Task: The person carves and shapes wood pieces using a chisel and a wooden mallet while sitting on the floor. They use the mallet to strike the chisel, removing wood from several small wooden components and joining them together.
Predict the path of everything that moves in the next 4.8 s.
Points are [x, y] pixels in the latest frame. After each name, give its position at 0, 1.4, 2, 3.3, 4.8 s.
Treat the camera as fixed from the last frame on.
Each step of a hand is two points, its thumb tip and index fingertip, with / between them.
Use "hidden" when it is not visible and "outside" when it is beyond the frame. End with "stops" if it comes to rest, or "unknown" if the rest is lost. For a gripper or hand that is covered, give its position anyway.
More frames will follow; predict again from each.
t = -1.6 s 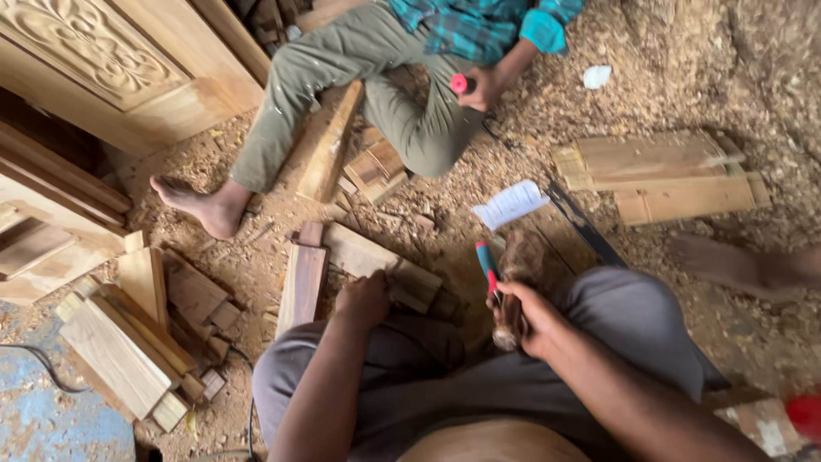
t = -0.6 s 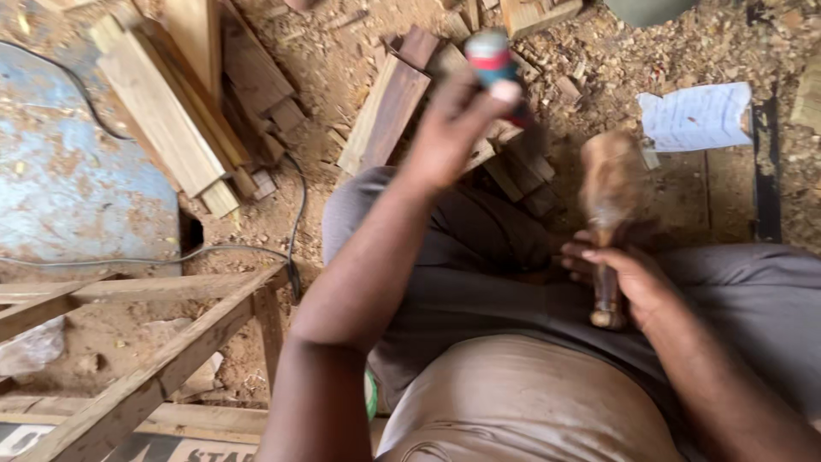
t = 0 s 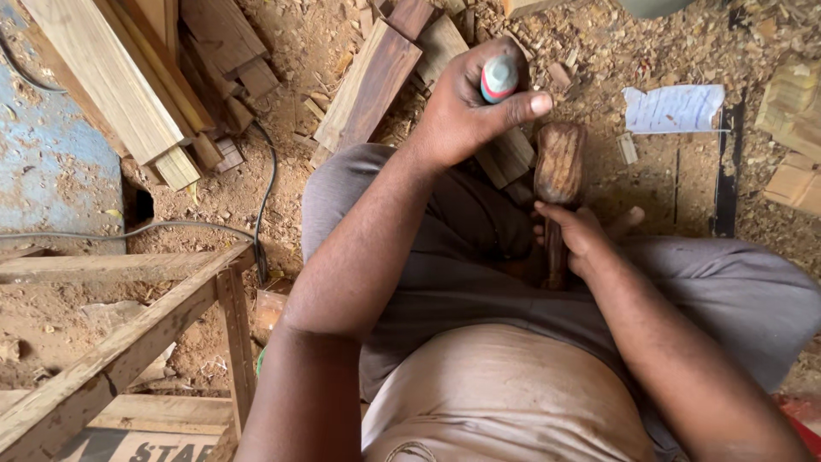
chisel with blue and red handle: [498, 81] [503, 88] [493, 121] [493, 125] hidden
wooden mallet: [558, 190] [685, 144] [714, 149] [622, 127] [565, 161]
left hand: [546, 106]/[508, 98] [553, 104]/[522, 103] [542, 134]/[503, 133] [538, 137]/[509, 133] [511, 154]/[512, 135]
right hand: [539, 208]/[538, 211] [624, 192]/[658, 165] [607, 204]/[708, 113] [611, 209]/[670, 126] [579, 231]/[607, 191]

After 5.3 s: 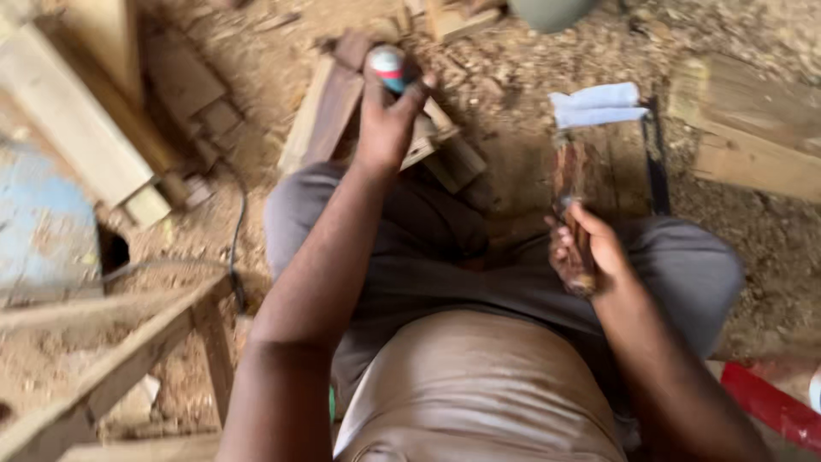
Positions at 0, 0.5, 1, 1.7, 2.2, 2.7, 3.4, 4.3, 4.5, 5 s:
chisel with blue and red handle: [391, 74] [537, 79] [540, 92] [534, 97] [538, 95] [541, 70] [539, 94] [464, 92] [442, 95] [449, 122]
wooden mallet: [576, 205] [530, 195] [529, 193] [614, 146] [677, 185] [582, 187] [654, 178] [566, 201] [561, 204] [612, 164]
left hand: [428, 79]/[412, 62] [541, 99]/[548, 68] [540, 113]/[553, 84] [539, 119]/[552, 93] [534, 107]/[546, 99] [522, 75]/[526, 96] [536, 104]/[547, 82] [497, 109]/[481, 91] [489, 115]/[474, 102] [491, 140]/[486, 121]
right hand: [575, 213]/[552, 225] [534, 218]/[529, 229] [540, 203]/[528, 212] [586, 182]/[606, 146] [591, 192]/[603, 179] [571, 213]/[569, 211] [624, 206]/[640, 197] [561, 216]/[558, 220] [554, 217]/[551, 219] [563, 225]/[591, 188]

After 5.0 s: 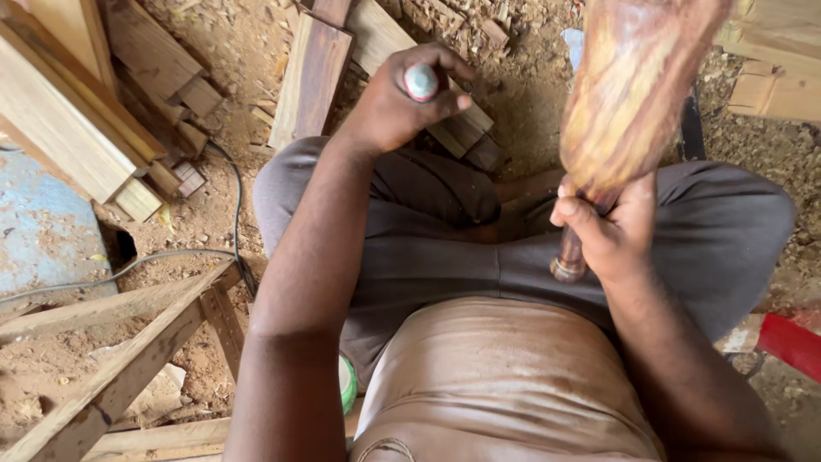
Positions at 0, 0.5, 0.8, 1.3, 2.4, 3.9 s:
chisel with blue and red handle: [421, 85] [365, 56] [335, 41] [591, 124] [525, 154] [518, 141]
wooden mallet: [622, 115] [450, 126] [567, 105] [641, 109] [561, 139] [553, 127]
small pale wooden strip with a hole: hidden hidden [390, 101] [390, 101] [416, 95] [410, 77]
left hand: [473, 100]/[466, 77] [404, 109]/[412, 88] [373, 29]/[361, 14] [598, 149]/[595, 89] [431, 119]/[378, 83] [388, 101]/[369, 92]
right hand: [563, 196]/[598, 147] [488, 202]/[526, 85] [571, 178]/[569, 139] [618, 152]/[595, 149] [530, 165]/[512, 175] [525, 160]/[507, 161]

